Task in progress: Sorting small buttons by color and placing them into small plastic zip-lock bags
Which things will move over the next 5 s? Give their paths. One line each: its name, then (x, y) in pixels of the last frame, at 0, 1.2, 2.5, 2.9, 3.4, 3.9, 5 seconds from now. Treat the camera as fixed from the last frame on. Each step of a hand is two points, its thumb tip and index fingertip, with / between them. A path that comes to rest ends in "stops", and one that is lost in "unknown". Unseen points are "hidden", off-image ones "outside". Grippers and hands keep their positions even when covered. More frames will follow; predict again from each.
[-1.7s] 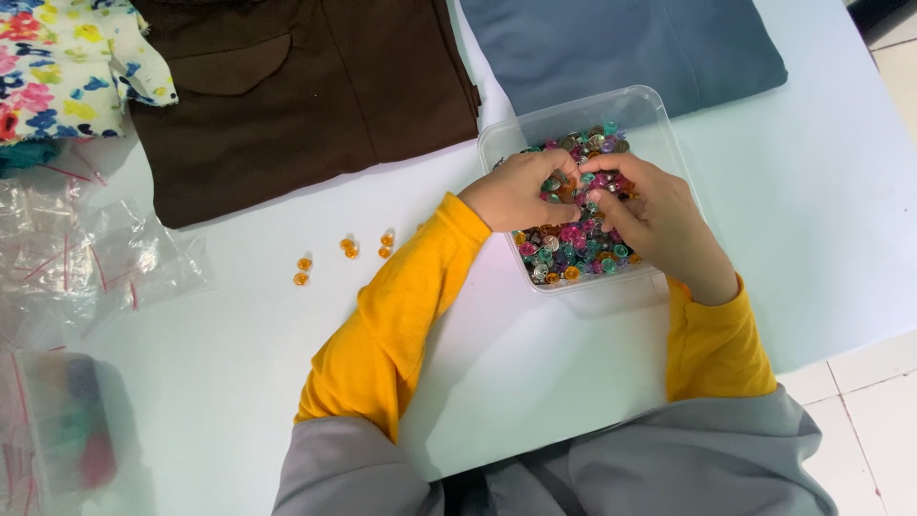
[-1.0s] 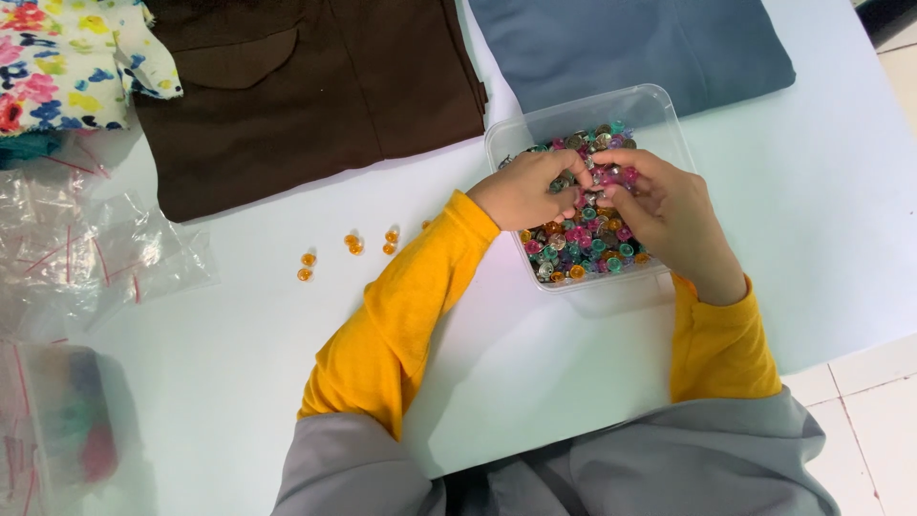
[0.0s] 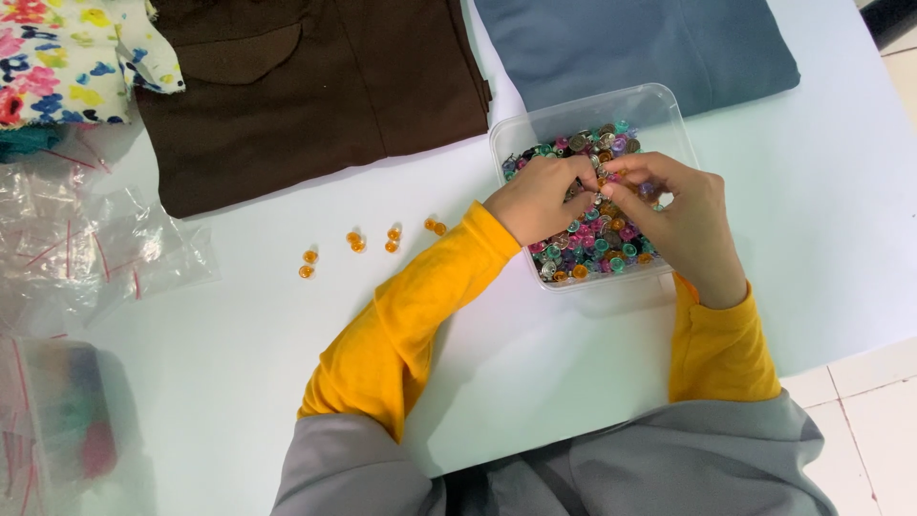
small bunch of orange buttons: hidden hidden (248, 295) (257, 283) hidden hidden (224, 293)
left hand: (593, 194)/(594, 185) (587, 185)/(591, 171) (257, 296)/(253, 287) (264, 293)/(250, 276) (189, 300)/(169, 283) (185, 299)/(173, 292) (186, 291)/(125, 318)
right hand: (608, 185)/(607, 169) (618, 184)/(606, 159) (246, 282)/(244, 279) (257, 279)/(242, 268) (198, 294)/(178, 277) (190, 281)/(180, 274) (282, 275)/(266, 245)

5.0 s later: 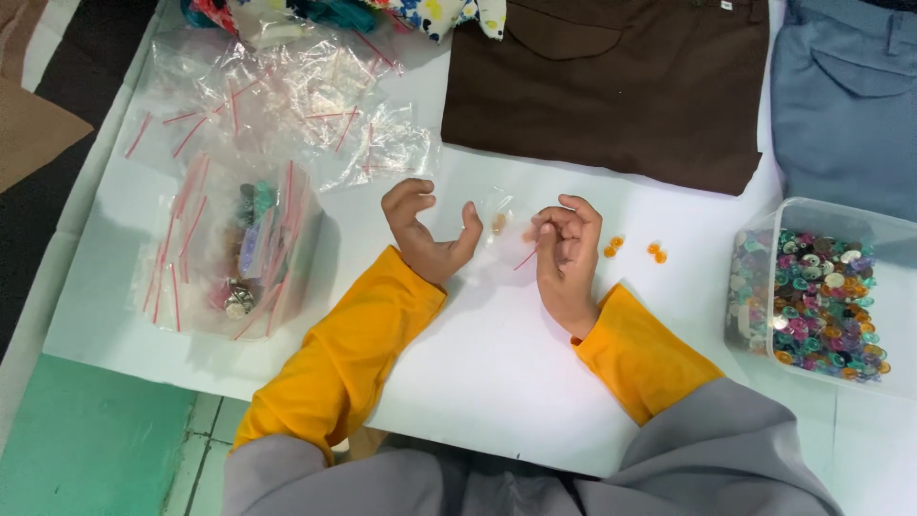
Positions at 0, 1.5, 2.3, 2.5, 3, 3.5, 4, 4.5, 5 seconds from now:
small clear zip-lock bag: (521, 249) (511, 244) (505, 245) (504, 242) (503, 243) (504, 244) (448, 217) (464, 241) (504, 254)
small bunch of orange buttons: (499, 224) (499, 224) hidden hidden hidden hidden hidden (541, 219) (536, 223)
left hand: (468, 203)/(430, 203) (516, 258)/(516, 219) (517, 249)/(513, 213) (516, 247)/(511, 208) (512, 246)/(510, 208) (519, 256)/(517, 213) (451, 196)/(462, 158) (459, 208)/(501, 207) (506, 220)/(548, 233)
right hand: (549, 229)/(564, 199) (520, 239)/(531, 224) (515, 243)/(531, 229) (517, 241)/(524, 232) (515, 243)/(515, 243) (505, 255)/(505, 251) (496, 245)/(483, 229) (538, 226)/(534, 209) (532, 230)/(527, 214)

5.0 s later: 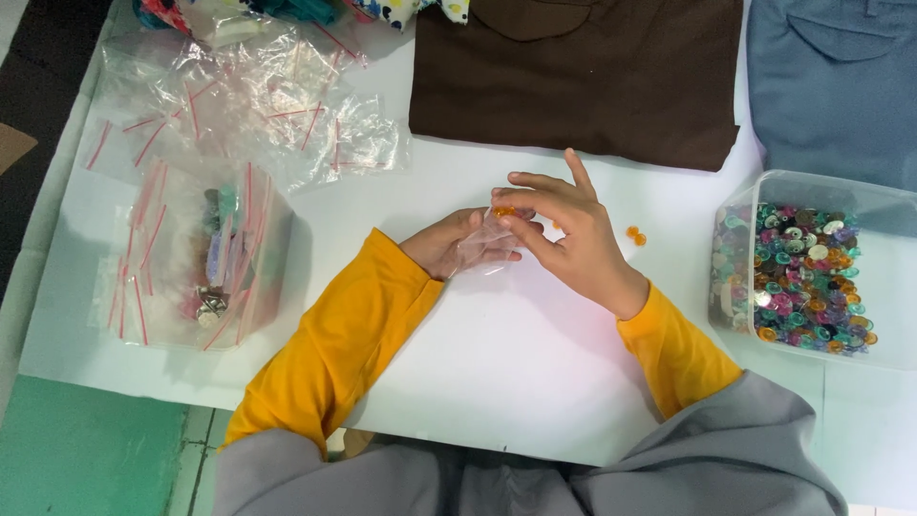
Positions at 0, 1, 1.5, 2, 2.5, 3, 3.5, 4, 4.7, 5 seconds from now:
small clear zip-lock bag: (480, 245) (484, 250) (436, 196) (478, 238) (482, 253) (466, 222) (522, 251) (541, 255) (516, 222) (515, 219)
small bunch of orange buttons: (504, 211) (476, 279) (439, 230) (462, 265) hidden hidden hidden hidden hidden hidden
small bunch of orange buttons: (502, 225) (502, 225) (502, 225) (527, 195) (471, 269) hidden hidden hidden hidden hidden
small bunch of orange buttons: (556, 216) (556, 216) (556, 216) (556, 216) (560, 219) (565, 222) (570, 226) (579, 221) hidden hidden
left hand: (478, 210)/(525, 220) (469, 198)/(508, 217) (400, 150)/(458, 157) (461, 194)/(512, 212) (474, 210)/(520, 231) (446, 172)/(499, 193) (520, 203)/(559, 234) (538, 207)/(578, 243) (494, 170)/(552, 190) (491, 167)/(548, 187)
right hand: (501, 219)/(495, 202) (507, 214)/(502, 225) (511, 234)/(496, 216) (523, 202)/(521, 188) (513, 222)/(495, 208) (550, 257)/(532, 236) (577, 228)/(566, 223) (586, 227)/(571, 218) (596, 233)/(588, 210) (592, 245)/(582, 238)

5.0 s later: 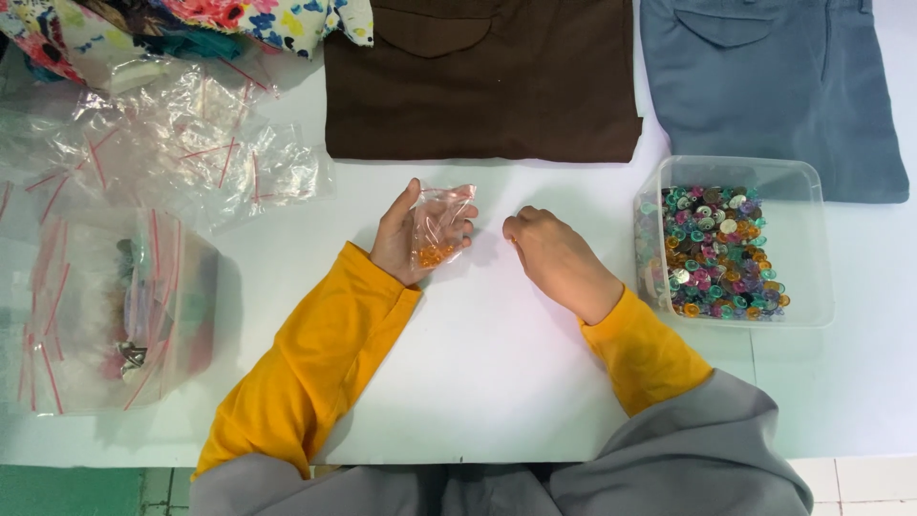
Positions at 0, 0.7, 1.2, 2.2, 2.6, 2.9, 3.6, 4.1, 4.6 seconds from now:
small clear zip-lock bag: (443, 226) (467, 260) (466, 260) (460, 211) (486, 237) (482, 249) (457, 212) (514, 165) (521, 184)
small bunch of orange buttons: (513, 228) (494, 228) (492, 227) hidden hidden hidden hidden hidden hidden
small bunch of orange buttons: hidden hidden hidden hidden (536, 192) (502, 220) hidden hidden hidden
left hand: (411, 180)/(471, 192) (455, 218)/(497, 239) (452, 217)/(499, 237) (431, 163)/(486, 178) (471, 190)/(516, 208) (480, 204)/(521, 221) (416, 169)/(481, 168) (496, 209)/(498, 190) (488, 205)/(495, 185)
right hand: (521, 243)/(511, 237) (498, 233)/(484, 221) (512, 224)/(493, 222) (560, 236)/(557, 217) (536, 203)/(529, 189) (506, 226)/(487, 212) (465, 231)/(467, 215) (520, 188)/(520, 190) (511, 199)/(515, 198)

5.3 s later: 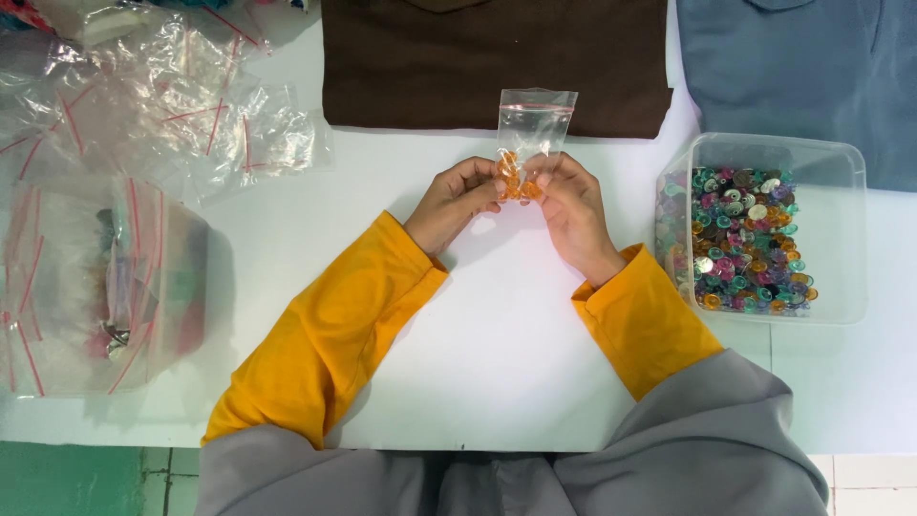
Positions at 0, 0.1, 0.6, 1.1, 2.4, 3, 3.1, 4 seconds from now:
left hand: (503, 186)/(505, 176) (502, 185)/(505, 175) (498, 184)/(495, 182) (502, 183)/(505, 179) (492, 174)/(496, 169) (505, 182)/(503, 176) (505, 180)/(503, 174) (520, 210)/(516, 185)

